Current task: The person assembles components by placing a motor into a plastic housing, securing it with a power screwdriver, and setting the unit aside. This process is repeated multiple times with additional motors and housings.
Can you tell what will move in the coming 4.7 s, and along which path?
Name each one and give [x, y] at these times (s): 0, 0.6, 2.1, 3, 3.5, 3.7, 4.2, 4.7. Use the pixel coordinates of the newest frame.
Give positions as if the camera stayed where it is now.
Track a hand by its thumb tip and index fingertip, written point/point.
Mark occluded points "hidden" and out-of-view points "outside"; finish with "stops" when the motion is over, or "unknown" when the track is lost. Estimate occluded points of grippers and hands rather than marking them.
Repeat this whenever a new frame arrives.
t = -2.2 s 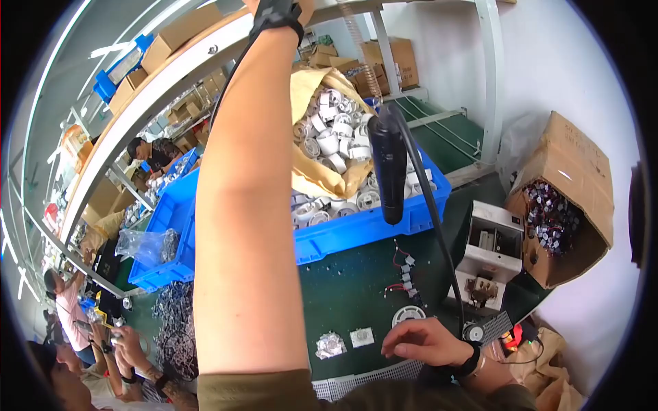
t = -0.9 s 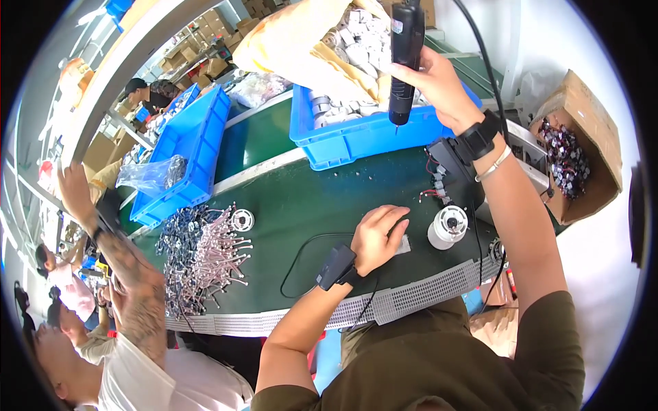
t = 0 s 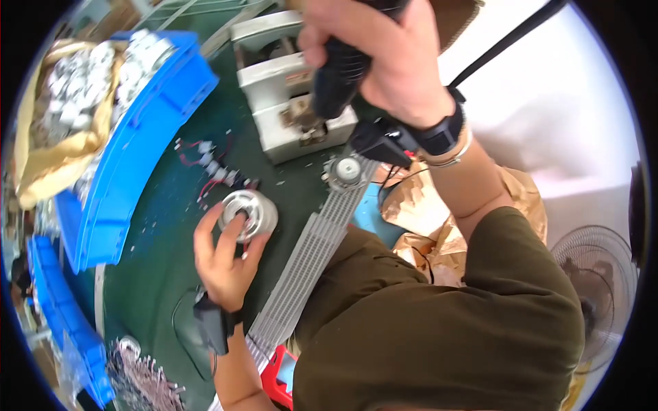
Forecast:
black power screwdriver: [350, 57] [348, 57] [245, 129] [340, 18] [327, 19] [288, 37] [97, 86] [97, 86]
white round housing with motor: [243, 213] [244, 212] hidden [138, 262] [128, 296] [126, 306] [123, 325] [123, 325]
white round plastic housing: hidden hidden hidden hidden hidden hidden [106, 267] [158, 257]
right hand: [299, 10]/outside [302, 47]/[302, 4] [127, 185]/[128, 152] outside [187, 122]/[188, 45] [163, 103]/[164, 39] [201, 152]/[199, 147] [187, 150]/[186, 141]

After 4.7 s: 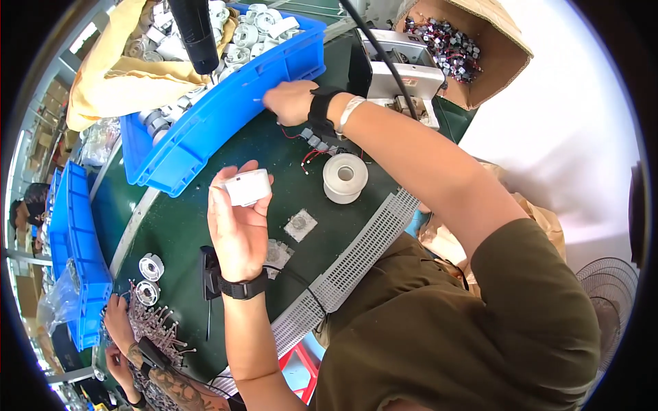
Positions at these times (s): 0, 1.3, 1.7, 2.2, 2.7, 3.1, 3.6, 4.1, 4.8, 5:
black power screwdriver: [193, 33] [193, 33] [193, 33] [328, 42] [441, 84] [433, 86] [381, 104] [385, 104] [389, 100] [383, 90]
white round plastic housing: [248, 187] [342, 173] stops
small motor with red and black wires: hidden [348, 166] [343, 171] [345, 174] [334, 180] [334, 180] [342, 174] stops
left hand: [208, 187]/[229, 165] [356, 189]/[329, 156] [359, 194]/[326, 161] [347, 192]/[347, 172] [337, 200]/[336, 174] [336, 199]/[335, 175] [348, 192]/[345, 169] stops
right hand: [282, 118]/[281, 110] [346, 176]/[345, 161] [354, 157]/[334, 135] outside [443, 44]/[445, 27] [434, 49]/[434, 27] [382, 35]/[364, 12] [364, 57]/[351, 29] [344, 90]/[337, 49] [342, 93]/[337, 43]

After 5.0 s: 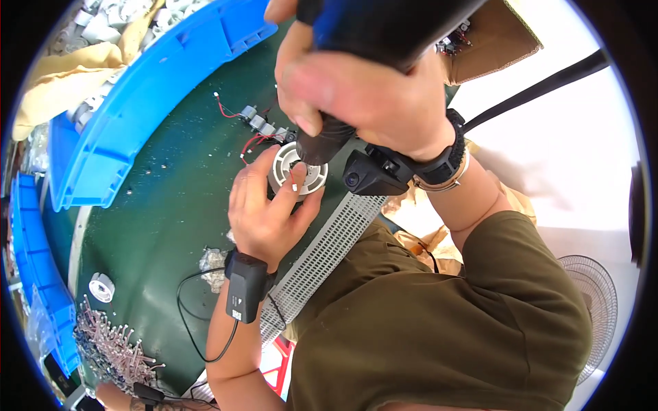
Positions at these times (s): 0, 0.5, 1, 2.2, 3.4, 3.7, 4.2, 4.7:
black power screwdriver: [360, 62] [358, 10] outside outside outside outside [199, 2] [469, 39]
white round plastic housing: [299, 170] [118, 235] [117, 267] stops
white round plastic housing: hidden hidden hidden hidden [323, 173] [302, 182] [290, 185] [335, 162]
small motor with red and black wires: hidden [269, 123] [241, 93] [321, 121] [309, 156] [299, 168] [297, 169] [309, 166]
left hand: [307, 188]/[300, 167] [133, 227]/[121, 222] [222, 94]/[225, 102] [87, 68]/[81, 48] [312, 193]/[279, 138] [314, 185]/[271, 148] [303, 191]/[250, 170] [294, 193]/[294, 169]
right hand: [284, 73]/outside outside [269, 2]/outside [325, 149]/[313, 120] [309, 172]/[303, 145] [306, 172]/[302, 157] outside unknown

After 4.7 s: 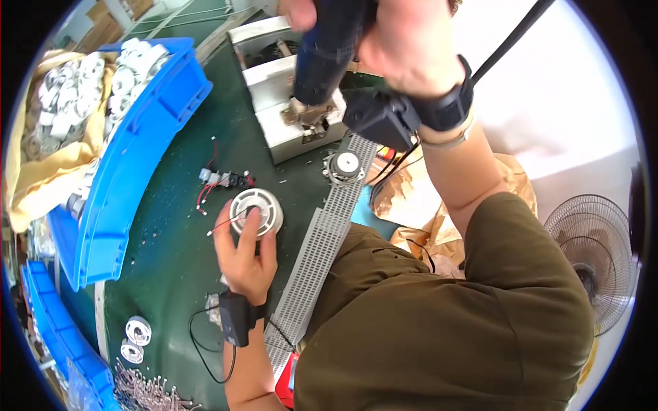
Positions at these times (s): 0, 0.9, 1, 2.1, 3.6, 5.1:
black power screwdriver: [331, 46] [342, 91] [335, 95] [242, 157] [107, 82] [107, 82]
white round plastic housing: [254, 212] [255, 210] [254, 212] [256, 210] [151, 353] [151, 353]
small motor with red and black wires: hidden hidden hidden hidden [212, 170] [248, 201]
left hand: [265, 230]/[255, 211] [263, 228]/[252, 210] [266, 228]/[253, 211] [275, 222]/[259, 208] [193, 166]/[187, 174] [85, 195]/[78, 193]
right hand: outside [326, 48]/outside [322, 38]/outside [196, 198]/[150, 135] [168, 89]/[174, 30] [261, 213]/[240, 186]

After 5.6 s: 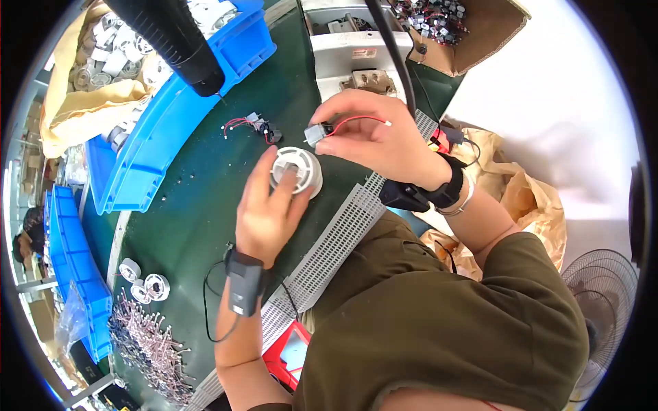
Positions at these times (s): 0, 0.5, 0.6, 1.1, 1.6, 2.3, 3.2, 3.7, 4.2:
black power screwdriver: [175, 41] [175, 41] [175, 41] [175, 41] [369, 19] [417, 40] [414, 43] [372, 81] [321, 94]
small motor with red and black wires: [318, 133] [300, 167] [297, 168] [301, 168] [295, 173] hidden [291, 178] [297, 171] [299, 169]
left hand: [306, 192]/[298, 170] [315, 190]/[279, 151] [318, 190]/[280, 154] [319, 195]/[298, 172] [303, 195]/[296, 172] unknown
right hand: [326, 146]/[313, 119] [303, 174]/[289, 158] [302, 177]/[295, 163] [236, 92]/[236, 30] outside [380, 27]/outside [378, 25]/outside [331, 34]/outside [256, 76]/[254, 26]

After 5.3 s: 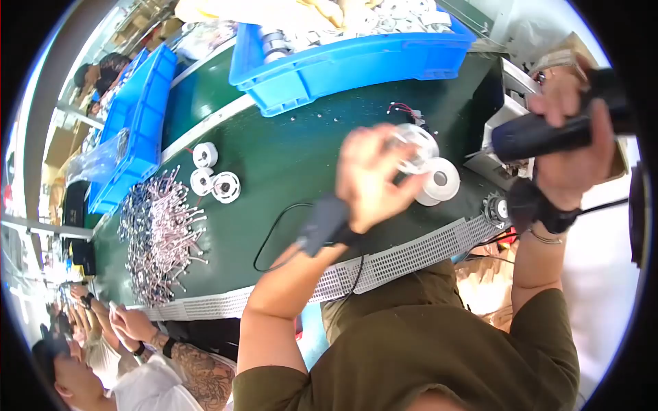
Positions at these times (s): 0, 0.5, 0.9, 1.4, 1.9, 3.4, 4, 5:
black power screwdriver: [560, 125] [523, 109] outside outside outside outside [440, 31] [553, 147]
white round plastic housing: [413, 149] [290, 168] [228, 183] stops
small motor with red and black wires: hidden hidden [406, 117] [404, 96] [429, 163] [440, 172] [430, 172] [424, 173]
small wired motors: hidden hidden [407, 129] [380, 116] stops
left hand: [416, 171]/[411, 148] [313, 111]/[307, 92] [390, 101]/[390, 97] [374, 75]/[380, 67] [315, 5]/outside [437, 194]/[428, 147] [424, 192]/[435, 175] [416, 195]/[427, 175]
right hand: [582, 117]/[554, 74] [512, 74]/[516, 55] [506, 72]/[525, 54] [408, 117]/[410, 88] [440, 154]/[435, 151] [443, 178]/[444, 164] outside [551, 130]/[567, 108]

